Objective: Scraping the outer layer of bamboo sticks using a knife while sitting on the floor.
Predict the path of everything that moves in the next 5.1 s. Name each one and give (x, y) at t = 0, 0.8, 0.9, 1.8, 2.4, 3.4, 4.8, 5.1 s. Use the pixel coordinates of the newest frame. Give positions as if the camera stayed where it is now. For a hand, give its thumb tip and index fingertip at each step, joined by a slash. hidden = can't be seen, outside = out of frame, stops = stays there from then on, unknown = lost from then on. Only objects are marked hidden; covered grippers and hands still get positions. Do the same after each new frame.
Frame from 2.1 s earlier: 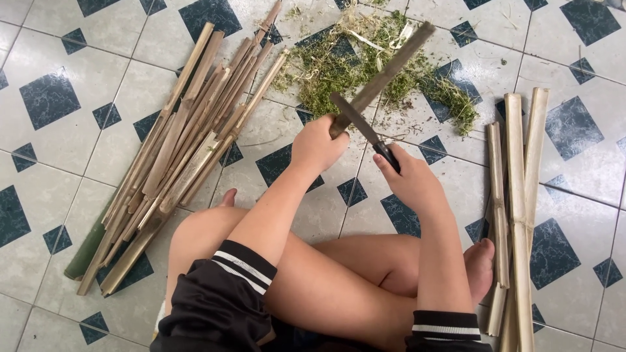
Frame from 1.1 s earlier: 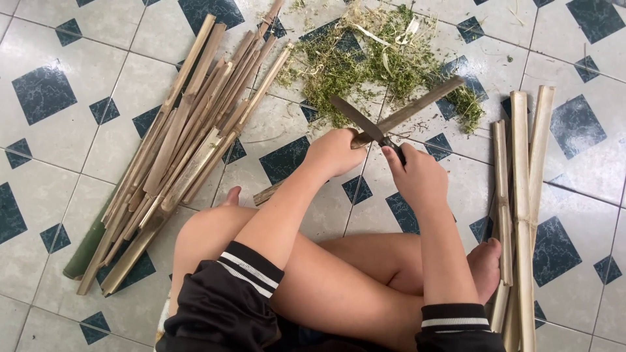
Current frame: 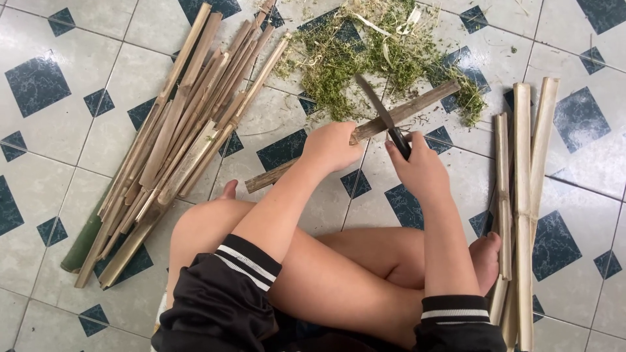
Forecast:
black-handled knife: (385, 116) (392, 117) (389, 118) (400, 117) (396, 117) (400, 107) (374, 121) (375, 119)
left hand: (357, 145)/(347, 147) (353, 147)/(351, 138) (353, 147)/(351, 138) (345, 146)/(350, 131) (349, 146)/(347, 143) (357, 146)/(354, 144) stops
right hand: (390, 144)/(406, 146) (405, 156)/(411, 154) (394, 155)/(396, 155) (407, 157)/(410, 156) (411, 155)/(412, 151) (397, 150)/(400, 149) (385, 138)/(390, 153) (382, 142)/(392, 153)

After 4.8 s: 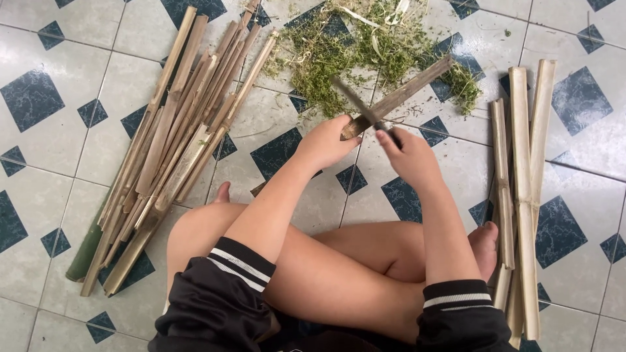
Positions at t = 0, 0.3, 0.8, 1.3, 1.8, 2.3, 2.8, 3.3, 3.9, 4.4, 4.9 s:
flat brown bamboo strip: (352, 129) (351, 128) (350, 125) (351, 118) (360, 122) (364, 125) (355, 121) (353, 119) (352, 123) stops
left hand: (358, 140)/(350, 135) (356, 139)/(349, 134) (354, 138)/(346, 132) (378, 121)/(359, 120) (373, 134)/(363, 132) (366, 127)/(358, 142) (358, 121)/(353, 137) (359, 121)/(352, 136) (360, 123)/(352, 137) (357, 123)/(349, 138) (355, 128)/(350, 135)
right hand: (379, 130)/(386, 145) (376, 135)/(389, 145) (367, 143)/(384, 156) (381, 129)/(388, 137) (377, 136)/(383, 139) (384, 135)/(390, 145) (380, 135)/(390, 143) (375, 138)/(382, 152) (378, 136)/(386, 143) (385, 133)/(394, 139) (378, 134)/(387, 140)

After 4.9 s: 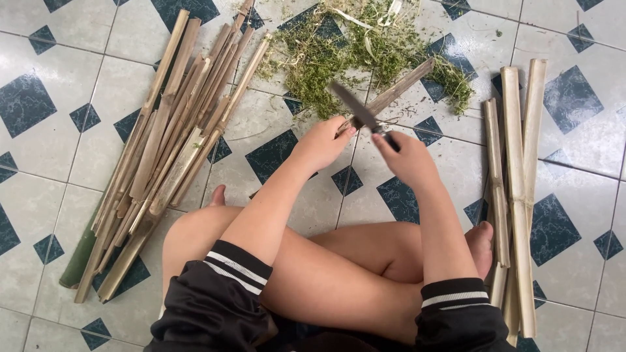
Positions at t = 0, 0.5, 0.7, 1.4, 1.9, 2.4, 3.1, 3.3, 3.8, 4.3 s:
black-handled knife: (367, 116) (372, 107) (358, 120) (383, 100) (394, 100) (401, 100) (372, 121) (362, 126) (361, 126) (348, 132)
flat brown bamboo strip: (346, 127) (342, 128) (340, 131) (335, 123) (335, 124) (339, 128) (330, 143) (332, 147) (335, 149) (324, 142)
left hand: (350, 130)/(345, 137) (347, 136)/(342, 134) (337, 138)/(334, 136) (326, 125)/(338, 116) (327, 122)/(335, 123) (327, 128)/(338, 127) (326, 145)/(343, 131) (329, 149)/(347, 134) (330, 151)/(344, 136) (318, 146)/(325, 136)
right hand: (374, 136)/(383, 141) (380, 126)/(389, 140) (370, 138)/(380, 144) (388, 122)/(393, 139) (395, 126)/(391, 141) (399, 123)/(400, 143) (376, 152)/(386, 163) (369, 162)/(376, 175) (361, 166)/(370, 180) (360, 167)/(369, 178)

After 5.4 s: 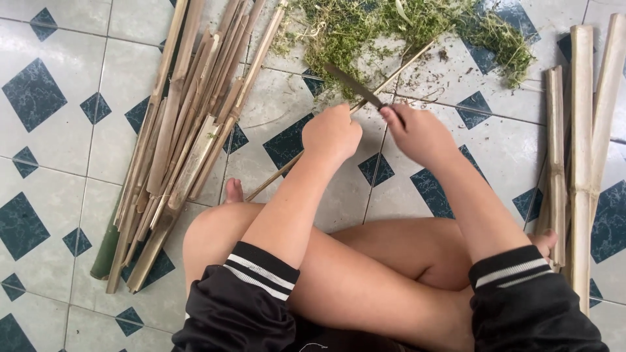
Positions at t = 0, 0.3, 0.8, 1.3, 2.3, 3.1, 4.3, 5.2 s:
black-handled knife: (368, 95) (354, 101) (411, 78) (374, 94) (401, 87) (412, 83) (416, 77) (419, 83)
flat brown bamboo strip: (342, 118) (339, 121) (339, 125) (340, 128) (343, 128) (341, 132) (341, 126) (342, 127)
left hand: (348, 120)/(344, 116) (346, 118)/(343, 119) (349, 125)/(341, 113) (354, 127)/(345, 117) (353, 130)/(348, 131) (352, 131)/(347, 129) (348, 128)/(346, 110) (349, 129)/(345, 110)
right hand: (384, 108)/(390, 118) (377, 119)/(390, 133) (419, 96)/(427, 121) (391, 112)/(400, 135) (415, 122)/(420, 128) (406, 129)/(415, 133) (434, 94)/(432, 119) (430, 94)/(437, 127)

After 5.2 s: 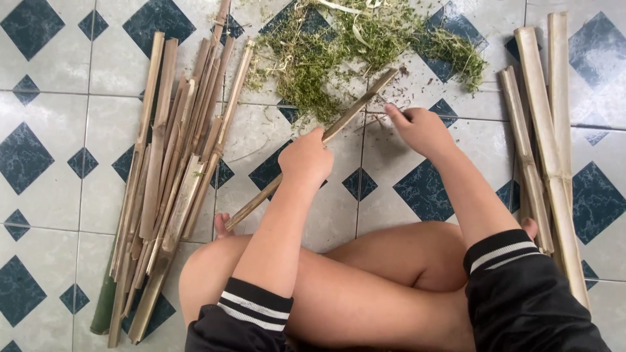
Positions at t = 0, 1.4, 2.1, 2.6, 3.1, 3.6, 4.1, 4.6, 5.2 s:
black-handled knife: (379, 98) (364, 106) (353, 113) (375, 95) (349, 114) (374, 94) (356, 108) (381, 96) (387, 88)
left hand: (321, 149)/(316, 131) (324, 150)/(318, 137) (320, 150)/(319, 142) (319, 149)/(319, 151) (321, 148)/(319, 141) (317, 148)/(318, 149) (318, 150)/(320, 161) stops
right hand: (391, 107)/(404, 136) (380, 138)/(388, 132) (378, 138)/(382, 139) (386, 129)/(396, 134) (361, 133)/(377, 137) (384, 109)/(385, 128) (370, 117)/(375, 136) (391, 111)/(394, 126) (398, 104)/(404, 128)

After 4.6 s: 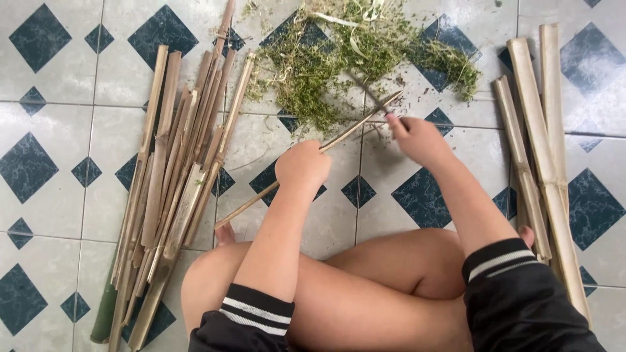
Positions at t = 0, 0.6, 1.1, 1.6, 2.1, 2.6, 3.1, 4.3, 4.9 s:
black-handled knife: (379, 104) (385, 96) (394, 92) (368, 108) (388, 96) (393, 101) (382, 112) (385, 110) (395, 111)
flat brown bamboo strip: (311, 156) (312, 157) (310, 158) (311, 157) (311, 162) (307, 165) (308, 164) (300, 174) (303, 176)
left hand: (313, 156)/(317, 166) (312, 158)/(317, 165) (316, 156)/(319, 163) (316, 155)/(319, 167) (314, 159)/(319, 169) (316, 164)/(318, 169) (319, 165)/(320, 167) (319, 180)/(321, 186) (320, 181)/(326, 187)
right hand: (389, 118)/(392, 133) (396, 112)/(401, 135) (404, 108)/(414, 121) (382, 121)/(396, 129) (397, 116)/(405, 132) (399, 115)/(407, 127) (384, 117)/(393, 131) (410, 122)/(411, 147) (422, 124)/(427, 147)

